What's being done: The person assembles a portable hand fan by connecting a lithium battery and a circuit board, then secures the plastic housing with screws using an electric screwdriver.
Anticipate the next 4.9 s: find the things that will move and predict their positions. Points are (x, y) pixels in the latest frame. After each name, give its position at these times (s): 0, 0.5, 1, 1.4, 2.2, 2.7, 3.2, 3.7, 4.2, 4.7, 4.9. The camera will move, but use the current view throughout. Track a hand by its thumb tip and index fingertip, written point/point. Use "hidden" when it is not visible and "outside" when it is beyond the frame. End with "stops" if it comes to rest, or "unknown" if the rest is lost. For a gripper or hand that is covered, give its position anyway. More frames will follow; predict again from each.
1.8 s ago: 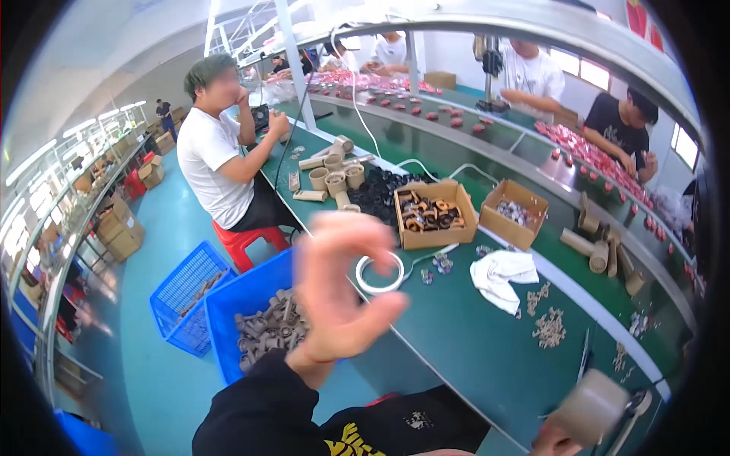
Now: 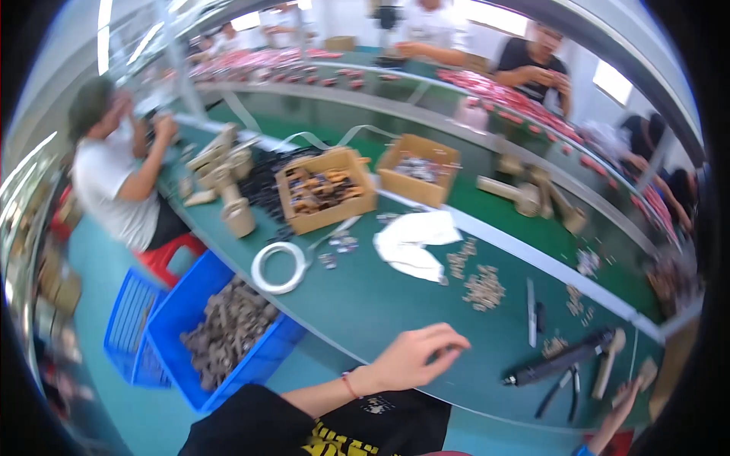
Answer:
beige handheld fan: (641, 380) (643, 367) (644, 354) (644, 345) (638, 339) stops
beige handheld fan: (610, 356) (610, 356) (610, 356) (610, 356) (644, 339) stops
beige handheld fan: (569, 212) (569, 212) (569, 212) (569, 212) (569, 212) (569, 212) (566, 202) (553, 424) (451, 303) (454, 318) (456, 320)
black electric screwdriver: (561, 360) (561, 360) (561, 360) (561, 360) (561, 360) (561, 360) (477, 337) (534, 314) stops
left hand: (454, 352)/(464, 344) (460, 363)/(468, 357) (451, 369)/(465, 359) (429, 356)/(439, 357) (426, 354)/(436, 354) (439, 364)/(450, 362) (450, 376)/(465, 355) (494, 415)/(530, 378) (441, 312)/(473, 306) (451, 323)/(472, 323) (457, 334)/(475, 325)

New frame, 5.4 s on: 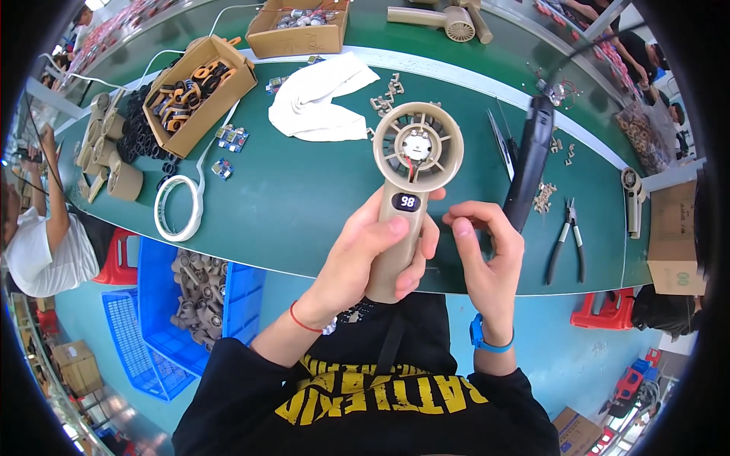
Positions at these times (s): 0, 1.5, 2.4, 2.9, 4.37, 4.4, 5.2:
beige handheld fan: (407, 194) (407, 200) (388, 205) (353, 250) (361, 362) (362, 358) (351, 313)
left hand: (406, 208)/(435, 193) (403, 222)/(428, 198) (387, 249)/(393, 197) (347, 318)/(343, 258) (369, 384)/(325, 323) (367, 380)/(327, 319) (342, 353)/(333, 343)
right hand: (456, 222)/(455, 212) (438, 245)/(434, 231) (404, 277)/(392, 238) (347, 287)/(334, 283) (366, 382)/(354, 359) (368, 380)/(355, 354) (345, 339)/(340, 283)

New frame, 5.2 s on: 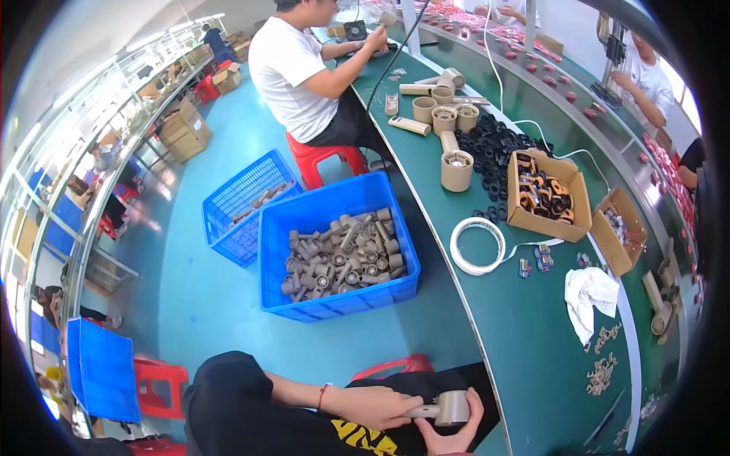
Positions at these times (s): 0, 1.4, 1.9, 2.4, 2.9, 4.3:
beige handheld fan: (440, 409) (404, 448) (401, 450) (406, 451) (404, 451) (544, 286)
left hand: (408, 423)/(410, 411) (377, 451)/(378, 443) outside/(397, 444) outside/(397, 444) outside/(397, 446) (535, 287)/(538, 317)
right hand: (420, 418)/(471, 392) outside/(401, 444) (398, 455)/(407, 443) (400, 455)/(408, 444) outside/(406, 445) (508, 392)/(515, 381)

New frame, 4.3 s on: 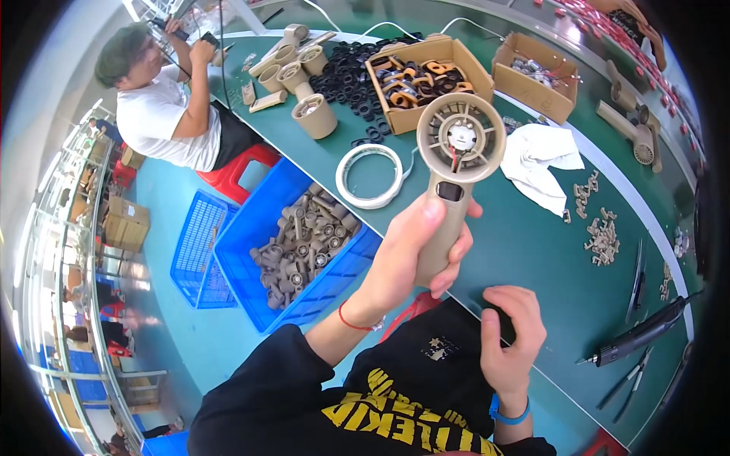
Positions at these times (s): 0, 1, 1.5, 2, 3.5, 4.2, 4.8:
beige handheld fan: (451, 182) (480, 161) (465, 136) (555, 237) (248, 109) (220, 118) (214, 28)
left hand: (431, 192)/(470, 219) (455, 175)/(488, 195) (440, 156)/(482, 179) (530, 244)/(543, 263) (241, 112)/(266, 106) (213, 123)/(234, 113) (329, 122)/(297, 101)
right hand: (491, 312)/(492, 298) (477, 307)/(476, 299) (479, 310)/(475, 301) (479, 313)/(479, 309) (476, 307)/(472, 298) (475, 306)/(472, 296) (468, 312)/(465, 298)

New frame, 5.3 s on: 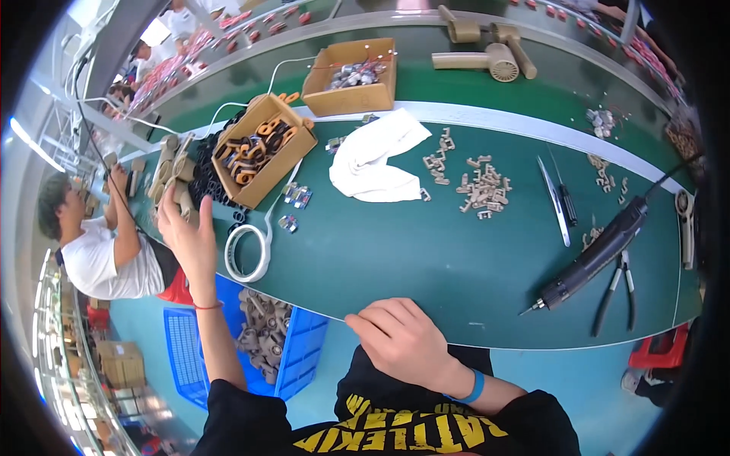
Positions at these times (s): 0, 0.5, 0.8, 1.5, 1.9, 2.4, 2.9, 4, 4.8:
beige handheld fan: (177, 196) (159, 213) (161, 233) (322, 316) (355, 287) (370, 280) (376, 271) (385, 265) (386, 263)
left hand: (208, 199)/(177, 186) (206, 195)/(174, 191) (201, 232)/(175, 230) (292, 314)/(322, 300) (328, 302)/(336, 214) (374, 306)/(348, 181) (397, 296)/(344, 179) (400, 295)/(357, 191) (399, 292)/(359, 190)
right hand: (369, 331)/(356, 321) (375, 327)/(362, 320) (380, 330)/(366, 322) (378, 323)/(369, 284) (372, 316)/(369, 287) (398, 294)/(376, 280) (404, 286)/(382, 267) (412, 278)/(382, 270) (410, 279)/(380, 269)

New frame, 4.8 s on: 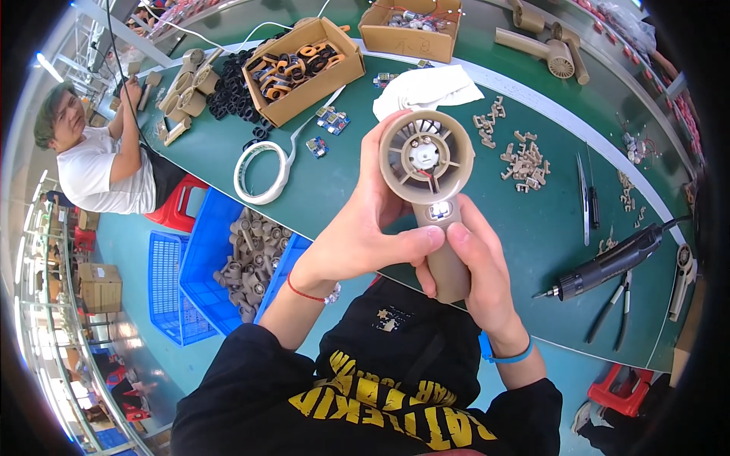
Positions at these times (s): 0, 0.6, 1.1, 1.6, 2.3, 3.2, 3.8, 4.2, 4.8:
beige handheld fan: (437, 201) (440, 201) (437, 203) (436, 203) (425, 213) (423, 183) (420, 185) (427, 185) (403, 227)
right hand: (455, 225)/(420, 210) (457, 224)/(423, 209) (455, 224)/(421, 209) (454, 224)/(420, 210) (439, 251)/(417, 199) (445, 228)/(407, 191) (460, 197)/(393, 206) (474, 184)/(405, 194) (408, 261)/(388, 250)

